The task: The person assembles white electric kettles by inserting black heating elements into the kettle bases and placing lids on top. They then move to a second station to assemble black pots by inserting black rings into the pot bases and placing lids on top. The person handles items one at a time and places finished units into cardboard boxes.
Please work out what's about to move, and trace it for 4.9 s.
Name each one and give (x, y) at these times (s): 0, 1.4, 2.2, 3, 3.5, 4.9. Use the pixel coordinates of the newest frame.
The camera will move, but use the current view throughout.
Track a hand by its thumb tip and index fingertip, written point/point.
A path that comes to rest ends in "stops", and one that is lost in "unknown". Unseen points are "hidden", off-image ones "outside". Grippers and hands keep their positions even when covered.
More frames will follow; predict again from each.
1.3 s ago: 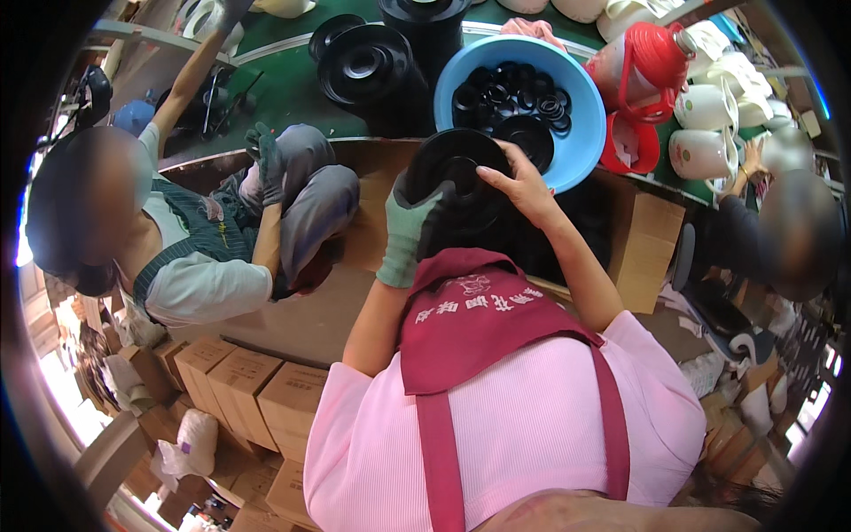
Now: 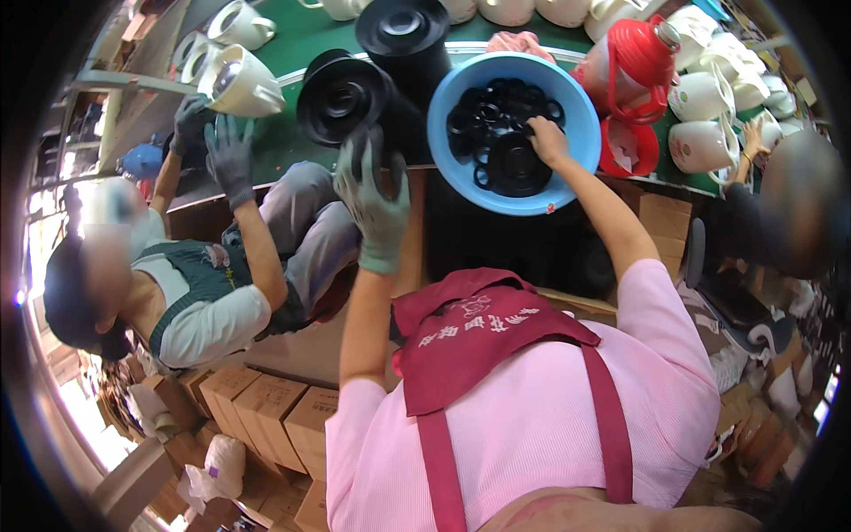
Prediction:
black round plastic base: (517, 164) (459, 197) (449, 209) (337, 88) (327, 83) (327, 83)
small black ring: (528, 129) (463, 219) (448, 226) (328, 98) (322, 85) (322, 85)
left hand: (394, 156)/(370, 128) (449, 224)/(424, 195) (444, 226)/(413, 195) (334, 87)/(283, 84) (399, 170)/(399, 164) (384, 220)/(382, 212)
right hand: (530, 135)/(527, 123) (474, 209)/(463, 210) (467, 214)/(482, 172) (372, 82)/(386, 58) (472, 207)/(467, 201) (603, 273)/(597, 286)

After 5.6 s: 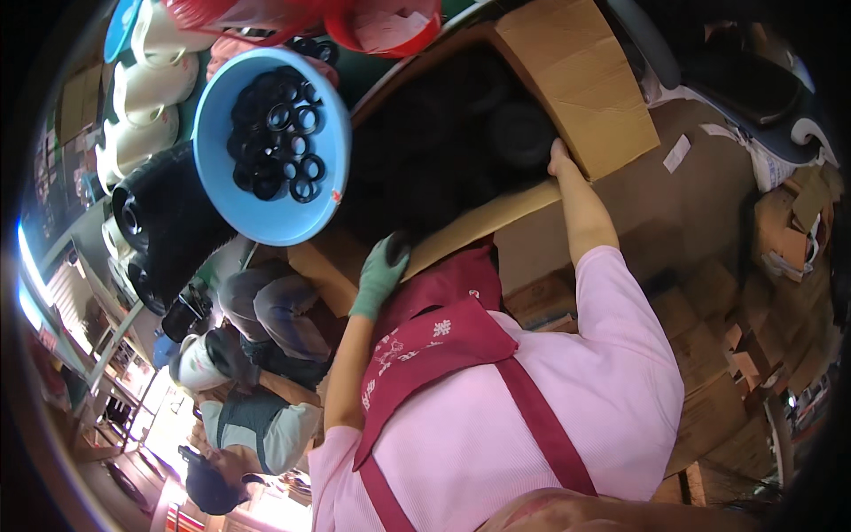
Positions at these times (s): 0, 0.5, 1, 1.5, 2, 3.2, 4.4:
stack of black plastic bases: (520, 134) (498, 139) (499, 143) (492, 154) (494, 153) (463, 68) (442, 94)
black round plastic base: hidden hidden hidden hidden hidden (461, 63) (237, 371)
left hand: (406, 252)/(396, 231) (491, 146)/(455, 137) (488, 150)/(468, 143) (467, 161)/(468, 157) (454, 179)/(452, 157) (421, 214)/(427, 205) (280, 299)/(282, 281)
right hand: (557, 133)/(555, 138) (522, 109)/(529, 105) (518, 104)/(530, 93) (519, 110)/(523, 113) (563, 133)/(563, 135) (528, 62)/(539, 37) (282, 209)/(269, 194)

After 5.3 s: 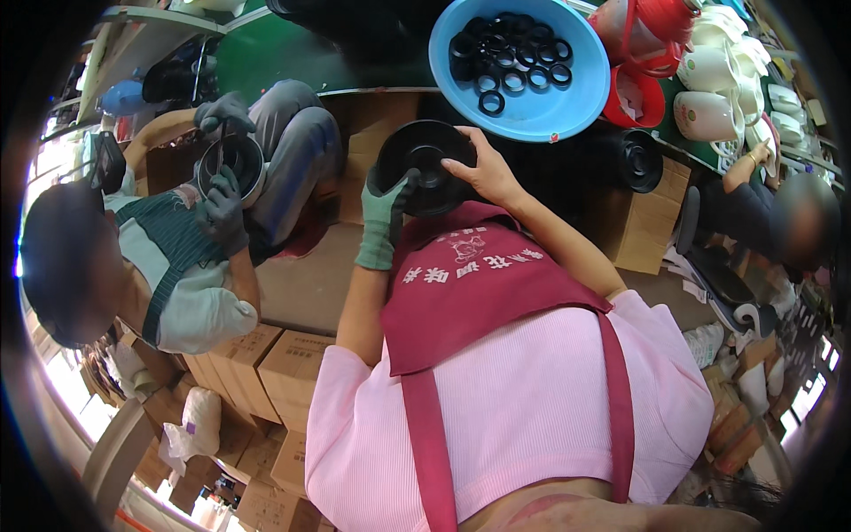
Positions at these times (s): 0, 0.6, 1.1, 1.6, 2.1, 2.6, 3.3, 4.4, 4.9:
black round plastic base: (425, 168) (409, 77) (412, 73) (412, 73) (412, 73) (412, 73) (412, 73) hidden hidden
black round plastic base: (638, 162) (638, 162) (638, 162) (649, 152) (423, 147) (423, 155) (419, 161) (410, 73) (410, 73)
black round plastic base: hidden hidden hidden hidden (634, 160) (634, 160) (634, 160) (637, 160) (439, 128)
small black ring: hidden hidden hidden hidden (509, 80) (516, 75) (424, 163) hidden hidden
left hand: (416, 173)/(400, 155) (392, 71)/(386, 74) (396, 90)/(402, 88) (418, 131)/(410, 124) (402, 152)/(399, 142) (405, 157)/(401, 148) (415, 173)/(393, 153) (392, 99)/(368, 104) (422, 136)/(419, 127)
right hand: (445, 162)/(457, 130) (490, 180)/(499, 159) (622, 167)/(636, 160) (627, 165)/(633, 161) (499, 96)/(501, 88) (511, 85)/(512, 87) (442, 155)/(459, 130) (617, 171)/(623, 167) (481, 159)/(471, 151)

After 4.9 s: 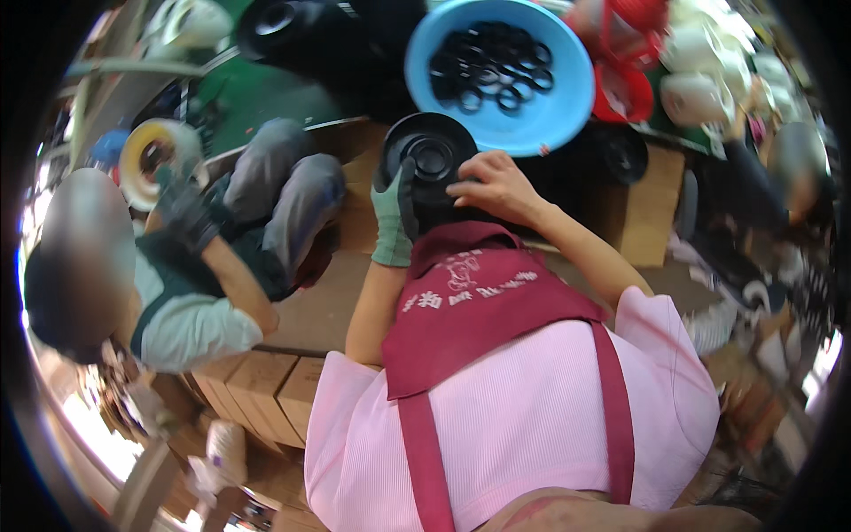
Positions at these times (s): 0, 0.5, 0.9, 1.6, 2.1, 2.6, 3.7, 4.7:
black round plastic base: (429, 157) (417, 188) (422, 173) (423, 183) (423, 184) (368, 138) (382, 95) (398, 91)
black round plastic base: (622, 156) (622, 156) (622, 156) (622, 156) (622, 156) (622, 156) (639, 154) (425, 132)
small black ring: hidden (489, 99) (422, 172) (424, 183) (422, 184) (367, 139) hidden hidden
left hand: (413, 166)/(410, 155) (391, 197)/(391, 188) (416, 186)/(403, 168) (415, 195)/(395, 172) (415, 192)/(391, 167) (356, 146)/(355, 137) (398, 107)/(394, 77) (402, 151)/(397, 140)
right hand: (475, 184)/(464, 177) (487, 113)/(489, 101) (436, 200)/(441, 187) (442, 179)/(450, 141) (441, 180)/(455, 139) (468, 147)/(474, 125) (620, 178)/(627, 175) (515, 93)/(522, 81)

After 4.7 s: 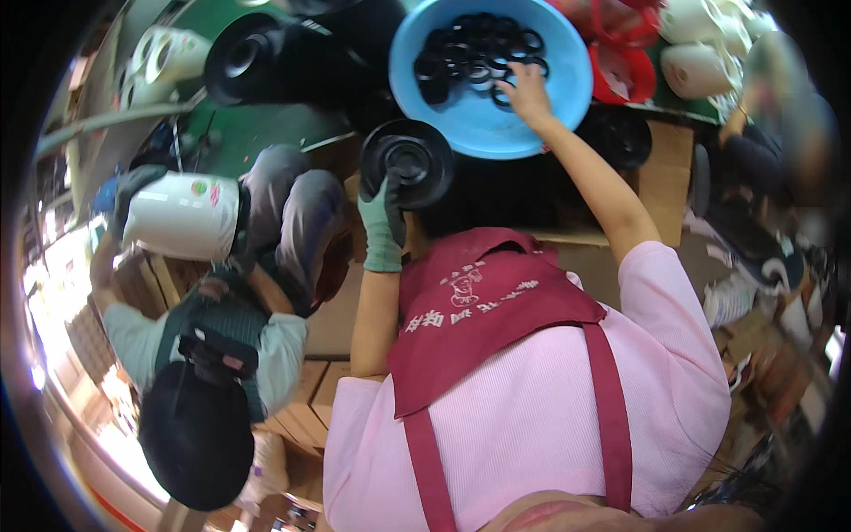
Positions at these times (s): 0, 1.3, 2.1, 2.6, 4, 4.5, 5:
black round plastic base: (406, 162) (370, 205) (381, 124) (358, 122) stops
black round plastic base: (625, 138) (625, 138) (625, 138) (640, 129) (414, 159) (396, 172) (436, 167)
small black ring: (505, 92) (402, 189) hidden hidden (354, 118) stops
small black ring: hidden hidden hidden (516, 81) (516, 81) (503, 84) (435, 172)
left hand: (393, 171)/(387, 159) (387, 190)/(366, 175) (356, 124)/(349, 126) (359, 128)/(373, 128) (411, 195)/(402, 166) (386, 193)/(377, 175) (433, 180)/(415, 159)
right hand: (500, 84)/(505, 69) (411, 174)/(420, 137) (601, 158)/(611, 150) (616, 154)/(620, 148) (479, 169)/(471, 162) (502, 93)/(506, 88) (446, 187)/(445, 155)

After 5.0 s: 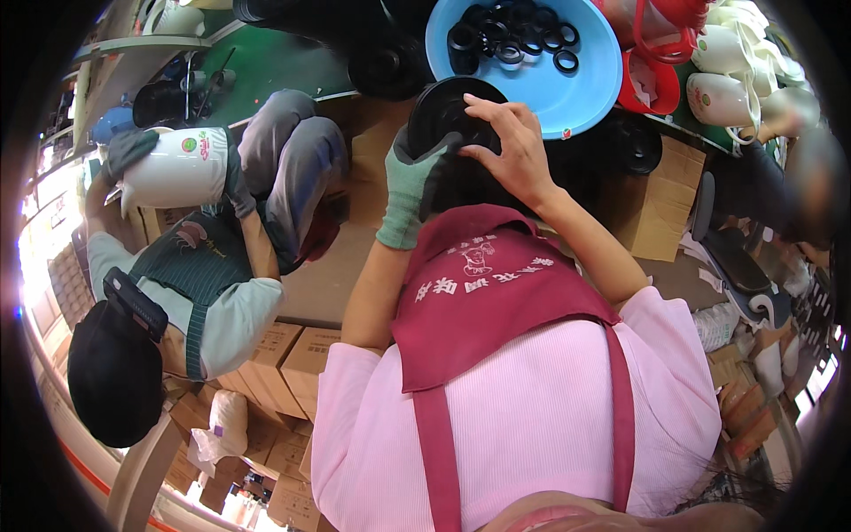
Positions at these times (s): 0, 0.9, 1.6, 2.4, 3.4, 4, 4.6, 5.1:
black round plastic base: (459, 128) (366, 88) (388, 66) (390, 67) (390, 67) (390, 67) (390, 67) hidden
black round plastic base: (637, 145) (637, 145) (635, 144) (537, 81) (428, 151) (445, 180) (442, 172) (361, 78)
small black ring: (463, 128) (366, 88) (378, 74) (390, 62) hidden hidden hidden hidden
small black ring: hidden hidden hidden hidden (433, 119) (445, 182) (443, 174) (361, 77)
left hand: (454, 140)/(437, 117) (359, 95)/(360, 88) (387, 75)/(377, 45) (379, 74)/(340, 69) (407, 154)/(398, 139) (440, 186)/(430, 160) (432, 181)/(411, 153) (355, 73)/(348, 65)
right hand: (465, 150)/(472, 117) (604, 114)/(618, 106) (615, 152)/(622, 145) (547, 142)/(539, 127) (451, 163)/(432, 115) (461, 205)/(441, 163) (457, 169)/(472, 121) (450, 113)/(463, 81)

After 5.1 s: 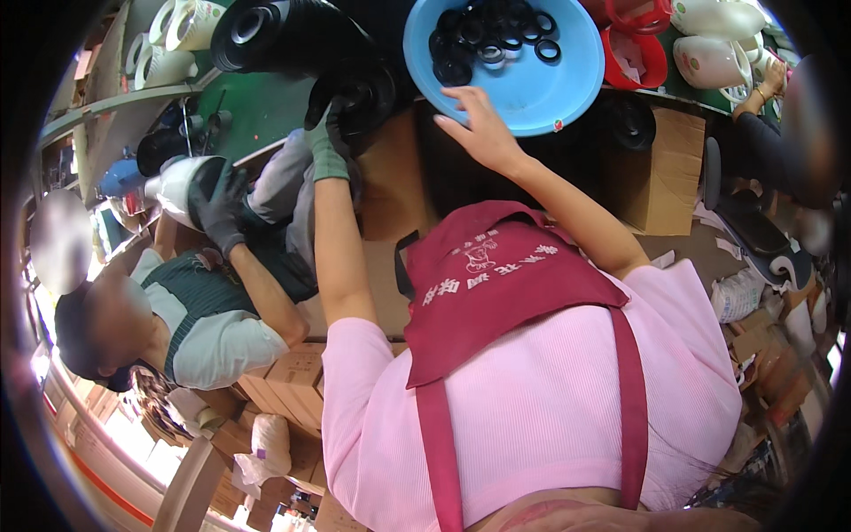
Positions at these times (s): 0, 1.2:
black round plastic base: (352, 101) (379, 86)
left hand: (346, 97)/(339, 90) (364, 78)/(326, 69)
right hand: (439, 123)/(447, 89) (622, 134)/(627, 129)

